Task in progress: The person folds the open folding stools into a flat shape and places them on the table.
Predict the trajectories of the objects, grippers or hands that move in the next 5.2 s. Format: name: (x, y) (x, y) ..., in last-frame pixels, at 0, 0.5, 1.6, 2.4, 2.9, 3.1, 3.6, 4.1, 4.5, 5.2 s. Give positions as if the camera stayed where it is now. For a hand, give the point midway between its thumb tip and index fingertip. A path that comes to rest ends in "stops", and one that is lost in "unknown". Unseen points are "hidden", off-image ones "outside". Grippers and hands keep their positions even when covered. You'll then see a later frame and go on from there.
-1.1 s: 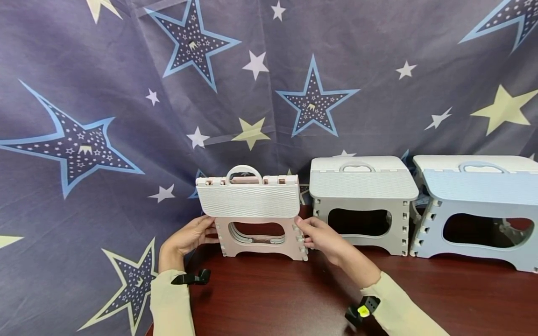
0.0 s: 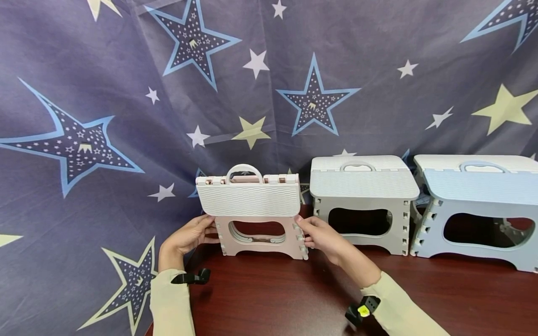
pink folding stool with white seat: (255, 214) (254, 213) (254, 213) (254, 213) (254, 213) (254, 213) (255, 214) (257, 211) (254, 210) (254, 197)
left hand: (215, 216) (215, 216) (215, 216) (215, 216) (215, 216) (215, 215) (214, 216) (217, 217) (211, 216) (211, 202)
right hand: (291, 223) (291, 223) (290, 223) (291, 222) (291, 222) (290, 223) (287, 222) (287, 218) (286, 217) (285, 205)

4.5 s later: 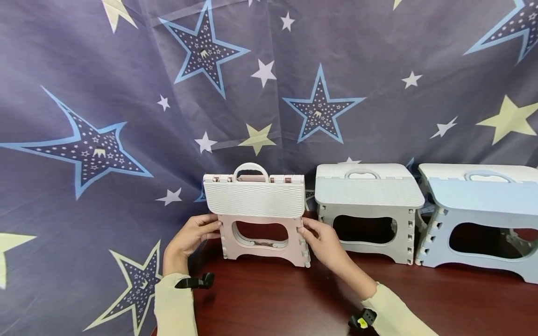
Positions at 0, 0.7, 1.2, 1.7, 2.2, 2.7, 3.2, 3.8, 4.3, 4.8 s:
pink folding stool with white seat: (259, 216) (259, 202) (261, 203) (261, 207) (262, 209) (261, 214) (261, 218) (260, 223) (261, 227) (260, 230)
left hand: (217, 221) (216, 206) (218, 205) (220, 209) (223, 211) (223, 215) (224, 219) (225, 223) (226, 228) (222, 231)
right hand: (291, 223) (291, 211) (290, 212) (290, 215) (289, 219) (285, 225) (285, 232) (284, 234) (286, 234) (284, 240)

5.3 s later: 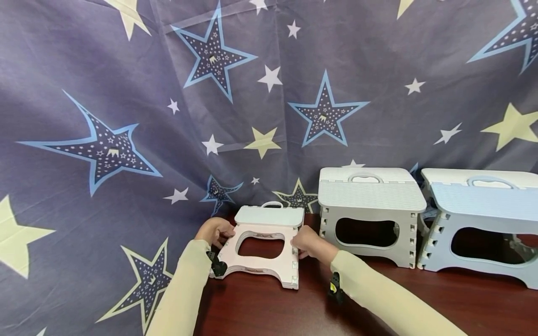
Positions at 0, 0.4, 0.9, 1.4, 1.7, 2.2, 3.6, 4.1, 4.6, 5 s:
left hand: (227, 232) (230, 233) (229, 231) (229, 230) (230, 232) (229, 210) (307, 180) (310, 190) (316, 199) (318, 205)
right hand: (288, 241) (287, 241) (287, 242) (287, 242) (289, 244) (283, 235) (406, 174) (409, 184) (394, 204) (395, 212)

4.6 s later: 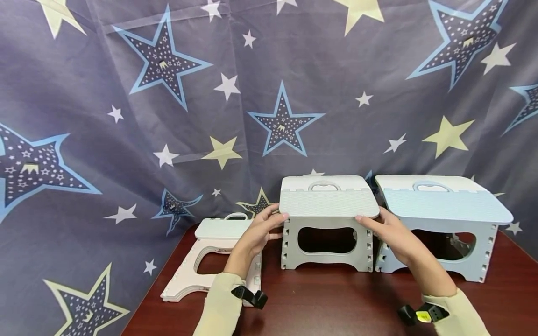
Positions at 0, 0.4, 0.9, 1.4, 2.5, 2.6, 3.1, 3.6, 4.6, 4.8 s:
pale gray-green folding stool: (328, 221) (327, 221) (324, 222) (322, 222) (316, 223) stops
left hand: (278, 209) (281, 214) (277, 217) (275, 222) (269, 224) stops
right hand: (351, 210) (352, 218) (350, 218) (349, 220) (345, 224) stops

